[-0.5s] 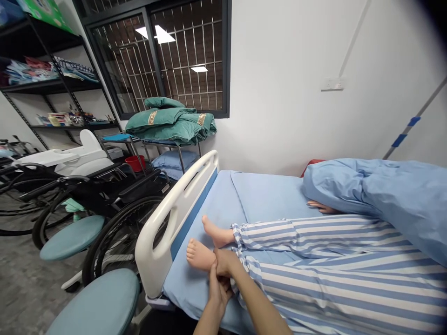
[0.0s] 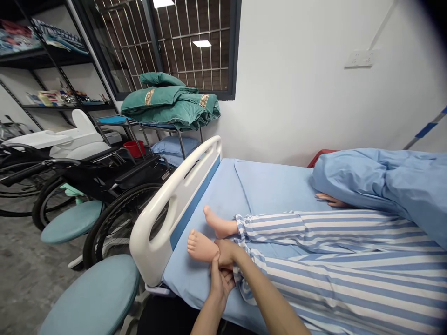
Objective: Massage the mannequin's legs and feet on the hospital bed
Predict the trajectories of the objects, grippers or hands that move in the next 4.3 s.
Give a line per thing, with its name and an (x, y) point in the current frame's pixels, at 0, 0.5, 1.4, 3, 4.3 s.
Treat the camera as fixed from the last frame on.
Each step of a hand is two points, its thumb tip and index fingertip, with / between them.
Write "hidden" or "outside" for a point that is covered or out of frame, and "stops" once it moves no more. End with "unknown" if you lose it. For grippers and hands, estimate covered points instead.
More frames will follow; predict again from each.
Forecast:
mannequin's left foot and lower leg: (204, 248) (203, 248) (203, 249) (199, 249) (211, 256)

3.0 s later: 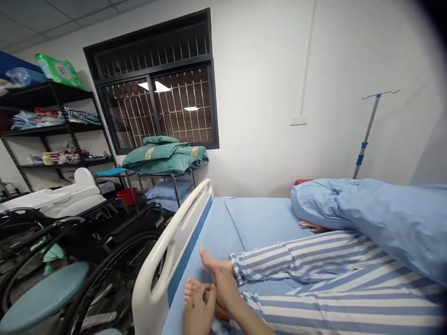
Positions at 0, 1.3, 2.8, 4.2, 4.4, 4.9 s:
mannequin's left foot and lower leg: (199, 293) (211, 293) stops
mannequin's right foot and lower leg: (213, 264) (215, 271) (216, 274) (212, 271) (215, 273) (218, 274)
right hand: (214, 283)/(213, 279) (221, 285)/(222, 266) stops

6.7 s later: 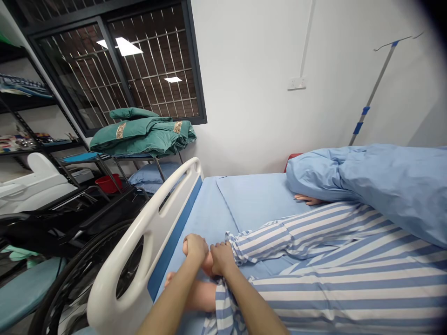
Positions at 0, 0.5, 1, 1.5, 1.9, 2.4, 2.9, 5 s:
mannequin's left foot and lower leg: (200, 296) (200, 296) (200, 296) (200, 296) (200, 296) (200, 296) (200, 296) (182, 300)
mannequin's right foot and lower leg: (207, 262) (201, 258) (199, 259) (202, 259) (205, 261) (196, 253) (200, 254) (204, 261)
left hand: (200, 247)/(199, 250) (190, 243)/(190, 246) (187, 243)/(187, 243) (192, 240)/(191, 243) (194, 242)/(193, 245) (206, 248)/(206, 252) (202, 286)/(205, 271) unknown
right hand: (210, 275)/(213, 251) (213, 269)/(212, 252) (212, 270)/(212, 252) (212, 273)/(213, 253) (211, 275)/(213, 253) (212, 267)/(212, 252) (212, 269)/(213, 253) (210, 310)/(207, 284)

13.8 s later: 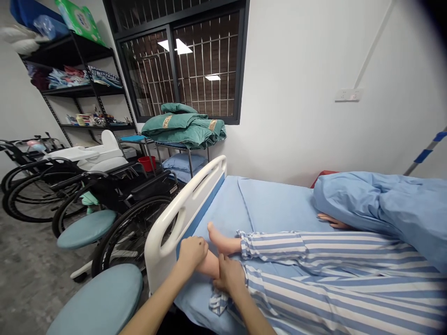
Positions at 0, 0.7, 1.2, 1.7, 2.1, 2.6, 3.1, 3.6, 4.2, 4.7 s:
mannequin's left foot and lower leg: (207, 262) (208, 263) (206, 261) (207, 250) stops
mannequin's right foot and lower leg: (223, 242) (223, 242) (223, 242) (223, 242) (219, 237) (218, 236) stops
left hand: (204, 242)/(200, 246) (203, 246)/(199, 241) (199, 268)/(197, 259) (209, 281)/(215, 283) (252, 236)/(257, 237) (249, 226)/(250, 231) (249, 227)/(249, 230) (254, 216)/(253, 221) (255, 222)/(257, 230) (257, 223)/(258, 231)

